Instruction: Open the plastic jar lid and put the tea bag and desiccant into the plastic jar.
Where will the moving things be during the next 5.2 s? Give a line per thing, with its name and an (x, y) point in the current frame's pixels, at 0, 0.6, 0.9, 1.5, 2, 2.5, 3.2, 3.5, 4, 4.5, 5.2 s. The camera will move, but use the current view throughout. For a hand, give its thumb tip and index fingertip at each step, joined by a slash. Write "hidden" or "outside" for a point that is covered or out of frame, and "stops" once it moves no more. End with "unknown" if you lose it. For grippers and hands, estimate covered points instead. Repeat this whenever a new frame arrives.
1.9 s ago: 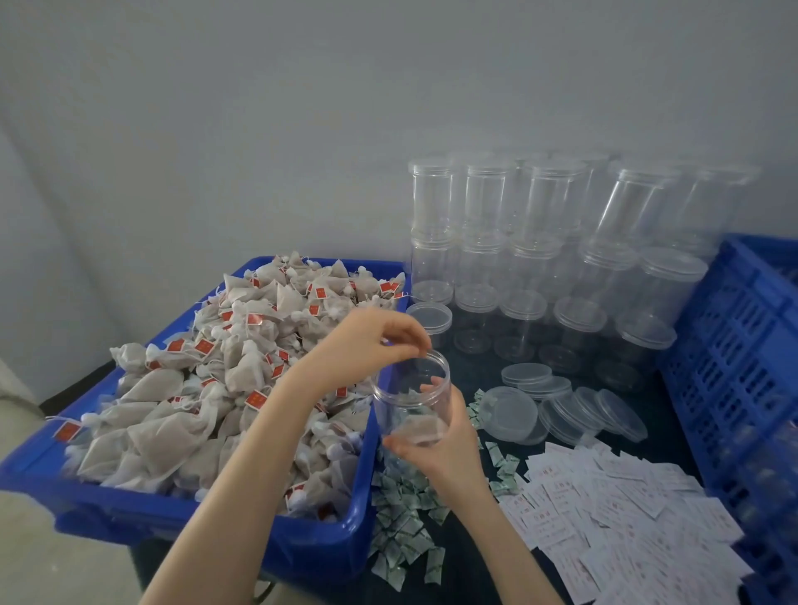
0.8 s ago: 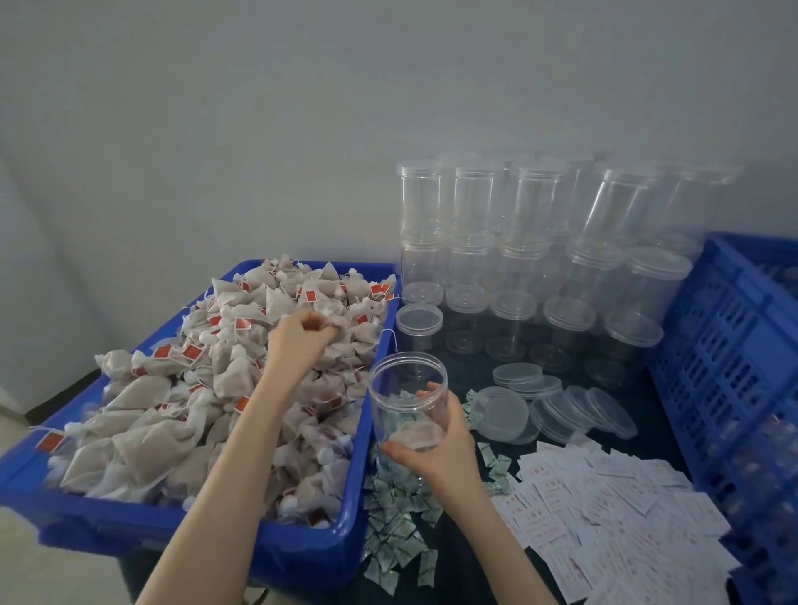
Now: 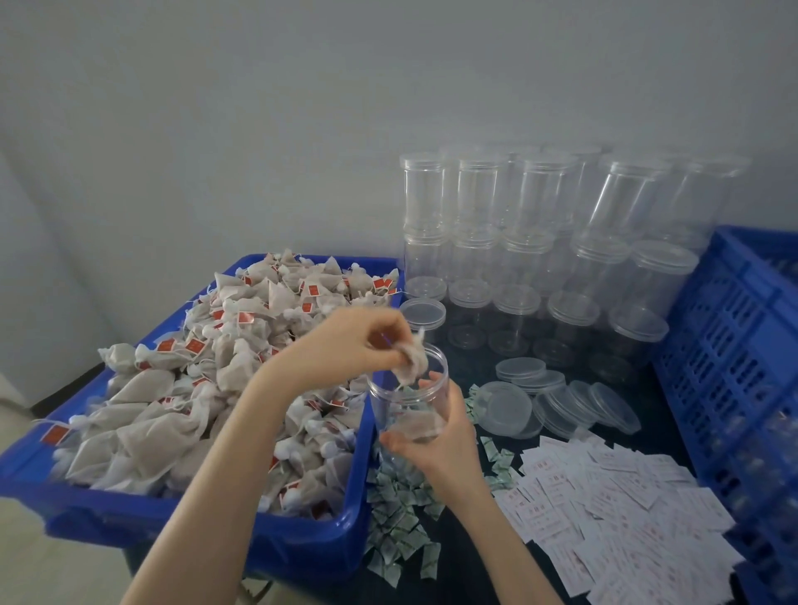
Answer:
clear plastic jar: (410, 399) (420, 398) (413, 404) (406, 406) (405, 409) (409, 410) (405, 410) (405, 409) (416, 418) (420, 407) (425, 421)
white tea bag with red tag: (410, 359) (425, 424) (417, 431) (408, 432) hidden hidden hidden hidden hidden hidden hidden
white tea bag with red tag: hidden hidden (329, 376) (405, 375) (415, 419) (419, 420) (414, 418) (414, 418) hidden hidden hidden
white tea bag with red tag: hidden hidden hidden hidden hidden hidden (311, 388) (341, 337) (405, 418) (410, 409) hidden
white tea bag with red tag: hidden hidden hidden hidden hidden hidden hidden hidden hidden (344, 408) (427, 405)
left hand: (414, 356)/(416, 351) (328, 389)/(332, 379) (336, 355)/(336, 361) (407, 348)/(419, 343) (310, 390)/(318, 380) (292, 374)/(306, 370) (326, 368)/(333, 345) (349, 304)/(357, 300) (413, 399)/(425, 402) (347, 412)/(354, 406) (440, 409)/(445, 408)
right hand: (375, 445)/(415, 377) (385, 448)/(429, 380) (377, 455)/(424, 382) (372, 452)/(411, 389) (374, 460)/(414, 390) (379, 464)/(415, 395) (372, 462)/(412, 393) (373, 461)/(413, 391) (376, 462)/(418, 389) (388, 459)/(428, 391) (388, 468)/(429, 393)

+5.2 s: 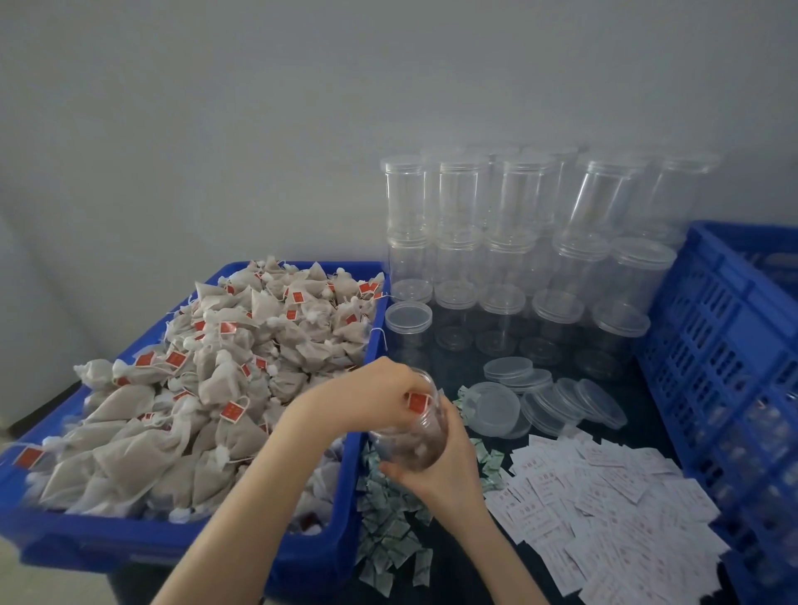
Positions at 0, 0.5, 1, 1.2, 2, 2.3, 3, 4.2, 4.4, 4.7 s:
clear plastic jar: (411, 427) (443, 419) (462, 420) (472, 418) (531, 421) (535, 424) (541, 432) (546, 450) (558, 450) (590, 448)
white tea bag with red tag: (413, 410) (440, 415) (464, 412) (470, 418) (529, 426) (534, 430) (539, 439) hidden hidden hidden
small green desiccant packet: hidden hidden hidden hidden hidden hidden hidden (533, 435) (547, 447) hidden
left hand: (426, 415)/(431, 413) (447, 400)/(446, 409) (479, 390)/(488, 396) (486, 409)/(490, 413) (445, 447)/(448, 443) (439, 453)/(448, 453) (418, 436)/(426, 436) (537, 408)/(545, 405) (535, 401)/(545, 399) (526, 450)/(529, 453)
right hand: (376, 476)/(415, 398) (401, 462)/(444, 391) (417, 457)/(458, 392) (425, 458)/(463, 391) (488, 471)/(530, 407) (493, 471)/(538, 413) (499, 480)/(545, 422) (497, 490)/(548, 431) (509, 490)/(559, 431) (535, 494)/(595, 435)

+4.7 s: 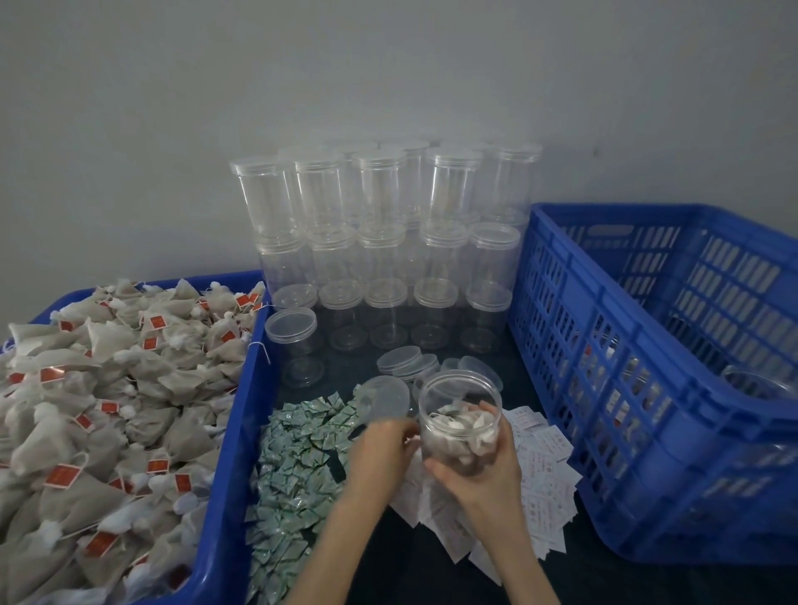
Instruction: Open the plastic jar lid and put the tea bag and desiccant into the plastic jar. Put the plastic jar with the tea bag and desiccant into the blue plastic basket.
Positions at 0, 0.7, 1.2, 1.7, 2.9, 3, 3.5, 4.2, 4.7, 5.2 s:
clear plastic jar: (460, 422) (506, 421) (506, 423) (499, 428) (484, 425) (472, 424) (459, 410) (693, 158) (727, 268) (722, 326)
white paper label with red print: hidden hidden (447, 433) (451, 361) (482, 423) (471, 420) (464, 414) hidden hidden hidden
left hand: (414, 435)/(417, 437) (446, 438)/(445, 427) (447, 442)/(450, 444) (432, 354)/(437, 354) (496, 470)/(470, 375) (488, 462)/(467, 385) (489, 461)/(458, 372) (489, 402)/(501, 370) (573, 335)/(607, 330) (573, 312)/(605, 308)
right hand: (416, 477)/(464, 408) (464, 464)/(510, 406) (467, 469)/(510, 412) (460, 475)/(508, 413) (440, 484)/(482, 403) (447, 490)/(485, 398) (424, 422)/(466, 341) (679, 57)/(699, 63) (697, 228)/(762, 242) (688, 289)/(741, 283)

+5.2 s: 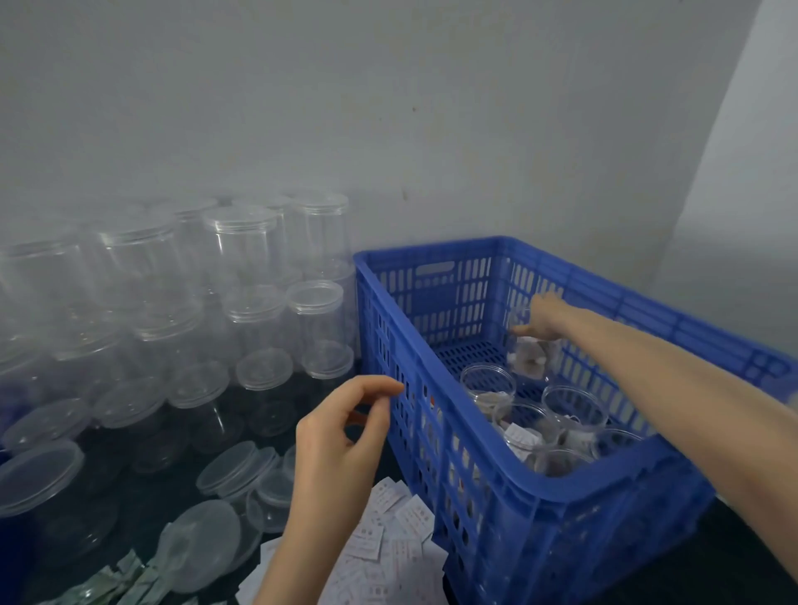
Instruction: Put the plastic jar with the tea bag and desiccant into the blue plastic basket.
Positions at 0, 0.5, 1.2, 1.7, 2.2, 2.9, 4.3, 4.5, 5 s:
clear plastic jar: (535, 351) (535, 386) (520, 387) stops
clear plastic jar: (56, 509) (56, 509) (56, 509) (56, 509) (56, 509) (56, 511) (154, 490) (190, 495) (216, 481)
clear round jar lid: (36, 476) (36, 476) (36, 476) (36, 476) (36, 476) (31, 474) (116, 454) (154, 470) (175, 463)
left hand: (383, 398)/(408, 394) (370, 386)/(393, 379) (224, 427)/(245, 416) (54, 513)/outside (56, 469)/outside (73, 472)/outside (181, 470)/(104, 394) (211, 504)/(163, 413) (221, 448)/(148, 409)
right hand: (503, 320)/(541, 306) (509, 386)/(517, 349) (384, 301)/(383, 292) (142, 551)/(148, 504) outside/(152, 577) outside outside/(191, 431) (112, 596)/(191, 445) (176, 532)/(203, 468)

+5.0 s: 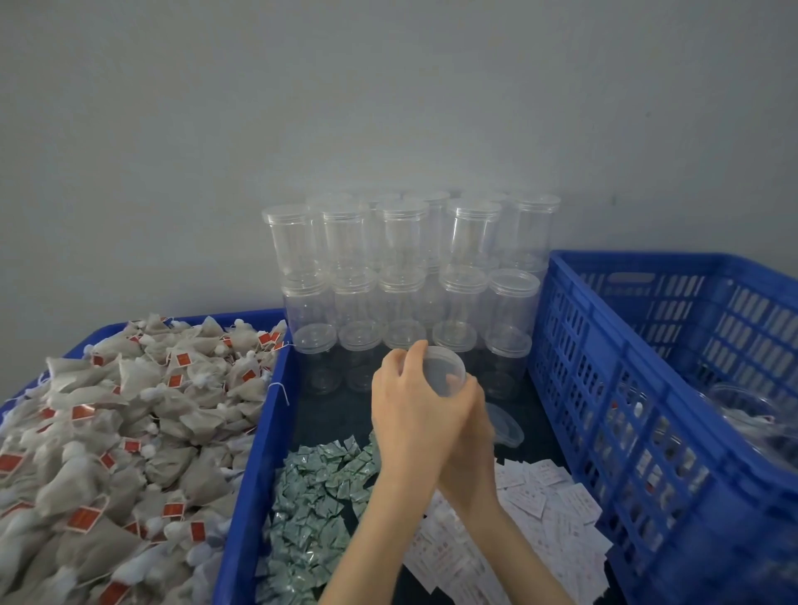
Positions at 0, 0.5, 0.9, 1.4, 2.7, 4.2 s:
clear plastic jar: (439, 399) (425, 428) (429, 435) (442, 421) (423, 459) (434, 470)
clear round jar lid: (436, 371) (427, 394) (434, 402) (439, 392) (425, 417) (431, 443)
left hand: (467, 370)/(418, 332) (455, 420)/(453, 353) (456, 426)/(462, 351) (467, 409)/(422, 342) (440, 456)/(391, 346) (474, 498)/(391, 370)
right hand: (416, 421)/(434, 386) (383, 459)/(427, 384) (409, 471)/(431, 402) (398, 448)/(436, 391) (403, 489)/(423, 413) (387, 503)/(435, 429)

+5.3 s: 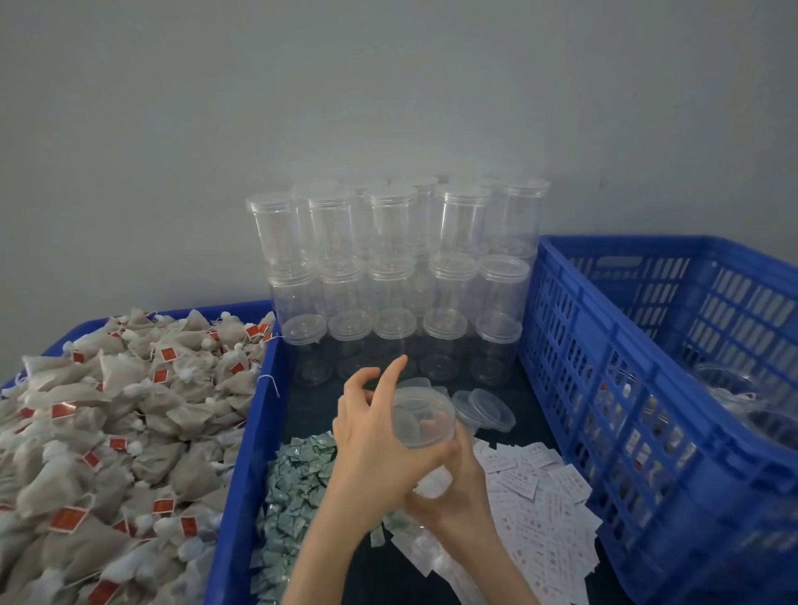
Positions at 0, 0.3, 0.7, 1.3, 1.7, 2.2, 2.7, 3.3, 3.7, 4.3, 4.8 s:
clear plastic jar: (424, 449) (425, 453) (426, 448) (423, 448) (429, 441) (421, 444) (421, 449) (428, 443) (433, 427) (453, 435) (410, 415)
clear round jar lid: (418, 417) (422, 426) (423, 417) (418, 419) (428, 411) (419, 409) (419, 415) (422, 409) (399, 372) (370, 390) hidden
left hand: (461, 446)/(414, 352) (422, 467)/(438, 386) (453, 449)/(415, 366) (443, 457)/(433, 371) (450, 451)/(418, 350) (431, 455)/(429, 365) (428, 456)/(439, 359) (437, 452)/(426, 355) (434, 378)/(407, 344) (396, 386)/(357, 384) (383, 392)/(368, 386)
right hand: (382, 487)/(418, 408) (389, 483)/(430, 410) (387, 485)/(424, 408) (385, 486)/(422, 408) (393, 470)/(435, 404) (389, 474)/(424, 403) (392, 484)/(425, 406) (394, 464)/(443, 401) (389, 461)/(440, 400) (418, 475)/(466, 410) (380, 454)/(420, 389)

